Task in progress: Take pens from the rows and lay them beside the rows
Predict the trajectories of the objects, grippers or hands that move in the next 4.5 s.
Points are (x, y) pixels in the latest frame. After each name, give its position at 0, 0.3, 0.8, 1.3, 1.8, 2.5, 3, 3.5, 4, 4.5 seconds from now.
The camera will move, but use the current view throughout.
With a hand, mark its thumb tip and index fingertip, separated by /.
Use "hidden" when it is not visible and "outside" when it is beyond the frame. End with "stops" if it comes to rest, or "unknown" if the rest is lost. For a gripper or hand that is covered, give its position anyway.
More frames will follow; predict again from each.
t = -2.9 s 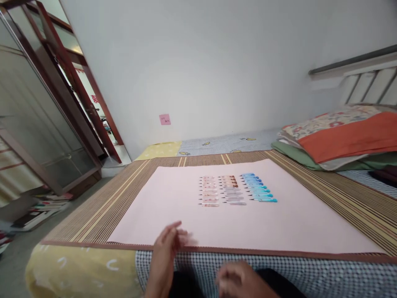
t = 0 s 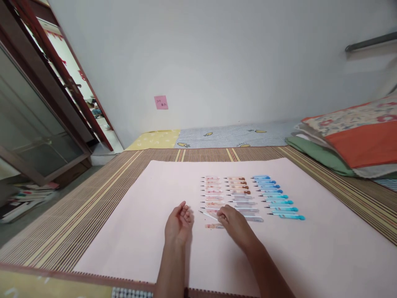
white pen refill: (212, 217) (210, 219) hidden hidden hidden hidden hidden (210, 219) (211, 221) (215, 200)
translucent pen grip section: hidden hidden (212, 208) (201, 208) (212, 214) (216, 214) (221, 215) (188, 201) (193, 202) (193, 203)
left hand: (184, 205)/(183, 202) (186, 204)/(184, 202) (209, 206)/(210, 205) (194, 201)/(193, 206) (212, 208)/(208, 214) (216, 206)/(211, 213) (215, 207)/(214, 215) (184, 202)/(187, 200) (189, 203)/(189, 204) (189, 203)/(189, 205)
right hand: (222, 217)/(220, 220) (224, 220)/(221, 220) (219, 209)/(217, 208) (218, 216)/(215, 220) (230, 194)/(209, 195) (228, 196)/(213, 196) (231, 192)/(215, 198) (221, 220)/(218, 224) (222, 219)/(218, 222) (224, 206)/(225, 207)

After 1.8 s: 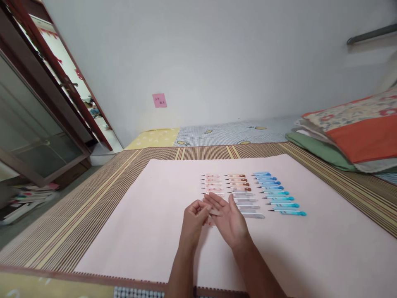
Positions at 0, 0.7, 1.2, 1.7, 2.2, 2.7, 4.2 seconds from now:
white pen refill: hidden hidden hidden (210, 217) (211, 219) (216, 198) (213, 201)
translucent pen grip section: (213, 212) (217, 212) (221, 213) (188, 200) (193, 201) (193, 201) (202, 205)
left hand: (212, 206)/(209, 212) (217, 204)/(212, 211) (216, 205)/(215, 213) (184, 200)/(188, 198) (189, 201)/(189, 202) (189, 201)/(189, 203) (208, 206)/(206, 201)
right hand: (231, 191)/(210, 193) (229, 194)/(213, 194) (231, 190)/(216, 196) (222, 217)/(219, 221) (223, 217)/(219, 220) (225, 203)/(225, 204) (220, 198)/(215, 196)

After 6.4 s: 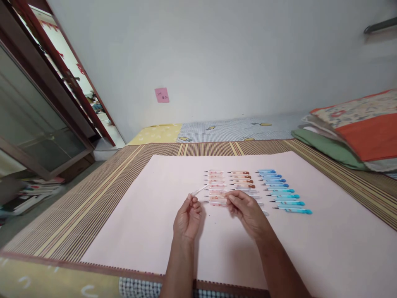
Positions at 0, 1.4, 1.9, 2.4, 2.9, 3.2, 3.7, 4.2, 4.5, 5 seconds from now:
pink patterned pen barrel: (225, 197) (232, 195) (233, 194) (232, 194) (231, 194) stops
white pen refill: (200, 190) (215, 197) (215, 196) hidden hidden hidden hidden hidden hidden hidden
translucent pen grip section: (193, 195) (202, 198) (205, 199) (209, 200) (208, 198) stops
left hand: (191, 195)/(191, 197) (206, 196)/(202, 202) (209, 199)/(206, 197) (215, 205)/(210, 195) (208, 202)/(204, 188) (208, 196)/(206, 198) (209, 197)/(208, 198) (209, 197)/(207, 199) (218, 203)/(209, 188) (211, 199)/(209, 197)
right hand: (230, 195)/(229, 196) (225, 197)/(224, 195) (223, 197)/(222, 194) (224, 192)/(225, 200) (222, 193)/(223, 200) (220, 193)/(221, 200) (218, 193)/(223, 205) (216, 194)/(221, 208) (221, 192)/(223, 206) (220, 193)/(222, 205)

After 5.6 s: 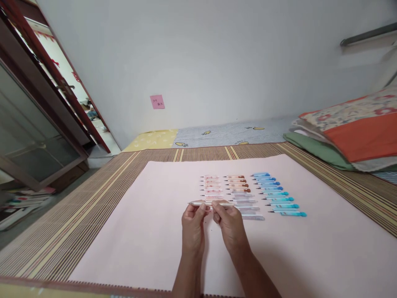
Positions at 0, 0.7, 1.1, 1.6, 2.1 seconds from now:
pink patterned pen barrel: (220, 203) (214, 204) (211, 202) (212, 202) (215, 202)
translucent pen grip section: (198, 203) (191, 202) stops
left hand: (206, 203)/(204, 203) (198, 201)/(197, 202) (196, 200)/(196, 201) (198, 200)/(196, 203) (201, 200)/(199, 202)
right hand: (211, 201)/(220, 218) (230, 193)/(218, 198) (220, 200)/(217, 200) (223, 198)/(216, 202) (228, 194)/(219, 200)

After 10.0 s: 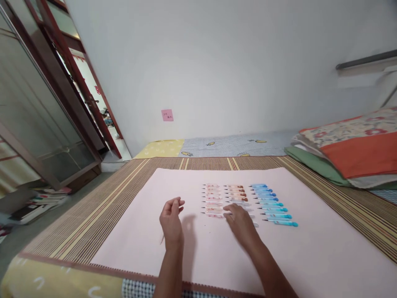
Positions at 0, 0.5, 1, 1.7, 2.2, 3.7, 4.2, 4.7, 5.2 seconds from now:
white pen refill: (213, 214) (213, 216) (214, 217) (210, 217) (200, 210) (196, 204) (207, 209) (205, 208) (209, 212)
pink patterned pen barrel: (215, 216) (214, 218) (215, 220) (214, 227) (214, 227) hidden hidden hidden hidden
translucent pen grip section: hidden hidden hidden hidden hidden (195, 214) (205, 218) (204, 217) (210, 221)
left hand: (177, 201)/(179, 201) (184, 203)/(185, 205) (188, 205)/(190, 208) (189, 205)/(190, 208) (193, 205)/(192, 210) (187, 203)/(189, 205) (199, 202)/(199, 211) (195, 204)/(195, 210) (200, 210)/(201, 216)
right hand: (227, 213)/(223, 211) (222, 221)/(218, 221) (225, 223)/(220, 223) (222, 220)/(218, 222) (213, 208)/(211, 213) (201, 210)/(203, 214) (220, 201)/(203, 204) (223, 199)/(206, 202) (226, 201)/(213, 204)

